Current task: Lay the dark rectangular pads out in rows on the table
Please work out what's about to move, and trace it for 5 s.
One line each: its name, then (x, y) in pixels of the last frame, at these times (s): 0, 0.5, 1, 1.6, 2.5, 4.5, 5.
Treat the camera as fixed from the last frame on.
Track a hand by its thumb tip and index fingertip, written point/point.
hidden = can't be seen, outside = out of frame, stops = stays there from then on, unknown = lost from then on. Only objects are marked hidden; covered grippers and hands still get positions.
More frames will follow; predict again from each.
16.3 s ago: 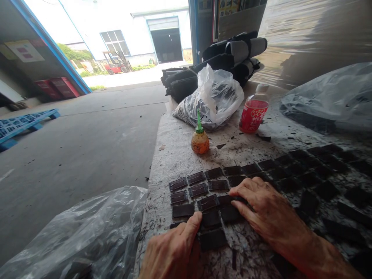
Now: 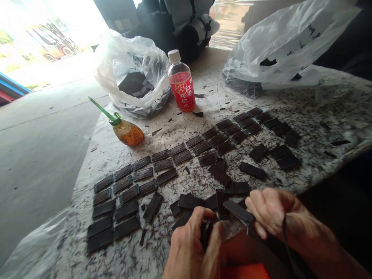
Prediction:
stack of dark pads: (206, 232) (208, 225) (164, 204) (172, 179) hidden hidden hidden
thin black strip: (286, 236) (287, 230) (279, 231) hidden hidden hidden hidden
left hand: (220, 221)/(219, 228) (219, 215)/(221, 229) (187, 193)/(184, 210) (176, 180)/(174, 191) unknown
right hand: (288, 226)/(286, 233) (293, 222)/(289, 227) (285, 219)/(283, 226) (215, 182)/(225, 192) (196, 176)/(201, 185) (200, 173)/(196, 174) (207, 186)/(190, 181)

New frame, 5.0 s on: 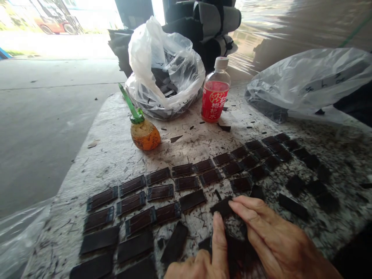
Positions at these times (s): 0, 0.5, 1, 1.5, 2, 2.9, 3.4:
right hand: (259, 224)/(230, 211) (260, 231)/(229, 208) (251, 228)/(222, 213) (292, 211)/(263, 207) (274, 227)/(254, 215) outside outside

